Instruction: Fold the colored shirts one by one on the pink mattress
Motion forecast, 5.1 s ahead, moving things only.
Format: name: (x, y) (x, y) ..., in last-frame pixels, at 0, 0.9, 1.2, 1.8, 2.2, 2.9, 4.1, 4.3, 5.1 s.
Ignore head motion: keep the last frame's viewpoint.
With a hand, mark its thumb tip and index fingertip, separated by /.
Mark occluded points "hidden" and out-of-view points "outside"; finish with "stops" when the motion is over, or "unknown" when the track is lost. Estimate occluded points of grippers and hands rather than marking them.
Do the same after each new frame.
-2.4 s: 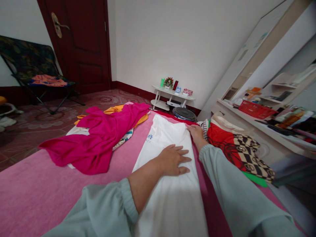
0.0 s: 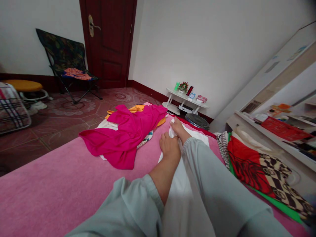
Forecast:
white T-shirt with blue logo: (182, 183) (183, 199) outside outside (195, 155) outside (190, 220) (190, 220) (194, 224)
left hand: (176, 140)/(176, 139) (169, 161)/(172, 147) (138, 224)/(160, 228) unknown
right hand: (171, 122)/(172, 119) (216, 223)/(204, 194) outside unknown

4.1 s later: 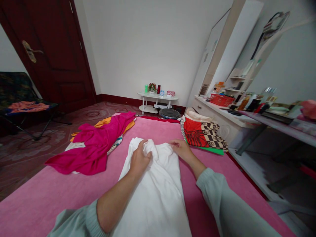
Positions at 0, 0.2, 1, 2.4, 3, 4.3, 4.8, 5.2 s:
white T-shirt with blue logo: (156, 184) (156, 184) (157, 184) (158, 184) (155, 187) (145, 185) (145, 185) (146, 187)
left hand: (150, 152)/(148, 141) (149, 151)/(147, 140) (148, 149)/(146, 139) (156, 154)/(156, 141) (164, 166)/(166, 155) (138, 150)/(139, 141) (128, 163)/(122, 164) (134, 169)/(125, 172)
right hand: (172, 146)/(168, 144) (170, 148)/(168, 146) (163, 148)/(162, 146) (175, 147)/(176, 149) (173, 146)/(171, 150) (151, 158)/(155, 148) stops

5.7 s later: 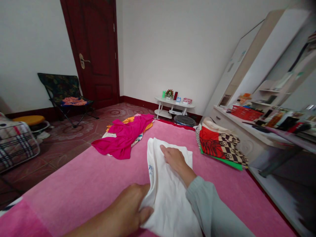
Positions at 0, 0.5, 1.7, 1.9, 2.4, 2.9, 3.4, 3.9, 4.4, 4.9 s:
white T-shirt with blue logo: (168, 181) (151, 174) (177, 186) (181, 171) (179, 168) (182, 168) (186, 177) (180, 172) (183, 176) (191, 174)
left hand: (147, 211)/(153, 209) (143, 168)/(135, 168) (165, 161)/(164, 151) (169, 153)/(168, 144) (171, 151)/(168, 143) (164, 217)/(172, 202) (164, 221)/(158, 217) (166, 167)/(162, 155) (161, 178)/(159, 174) (194, 189)/(195, 184)
right hand: (160, 147)/(163, 156) (152, 137)/(151, 135) (188, 153)/(188, 147) (193, 145)/(192, 139) (191, 151)/(190, 146) (213, 217)/(205, 200) (212, 220)/(212, 228) (200, 177)/(202, 169) unknown

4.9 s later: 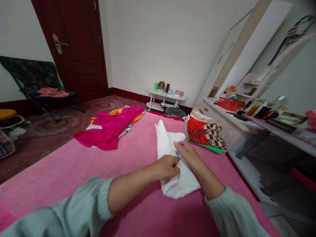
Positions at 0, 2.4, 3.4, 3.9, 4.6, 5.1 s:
white T-shirt with blue logo: (174, 158) (206, 131) (206, 128) (208, 134) stops
left hand: (177, 171)/(179, 167) (160, 142)/(162, 139) (160, 142)/(162, 139) (161, 149)/(160, 142) (117, 130)/(109, 121) (121, 129)/(122, 127)
right hand: (173, 142)/(177, 141) (217, 127)/(221, 126) (197, 132)/(204, 128) (169, 151)/(173, 145) (169, 154)/(169, 149) (169, 154)/(168, 150)

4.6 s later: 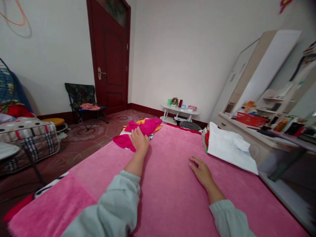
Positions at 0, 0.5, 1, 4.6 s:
magenta shirt: (136, 134) (137, 133) (179, 155) (173, 146)
left hand: (146, 136)/(140, 128) (149, 136)/(149, 134) (190, 155)/(193, 144) (160, 154)/(159, 152)
right hand: (191, 163)/(189, 159) (190, 163)/(189, 159) (205, 154)/(207, 152) (197, 170)/(195, 166)

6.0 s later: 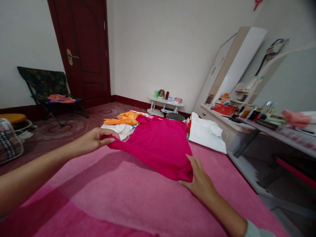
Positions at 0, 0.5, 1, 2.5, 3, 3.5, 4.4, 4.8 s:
magenta shirt: (160, 144) (160, 145) (156, 160) (150, 156) (151, 153) (157, 154) (164, 153) (162, 152)
left hand: (118, 141)/(119, 142) (104, 139)/(107, 143) (121, 168)/(125, 168) (127, 126)/(128, 117) (145, 118)/(146, 114) (149, 120)/(149, 119) (155, 123)/(152, 122) (154, 123)/(153, 122)
right hand: (183, 177)/(186, 156) (226, 191)/(213, 185) unknown

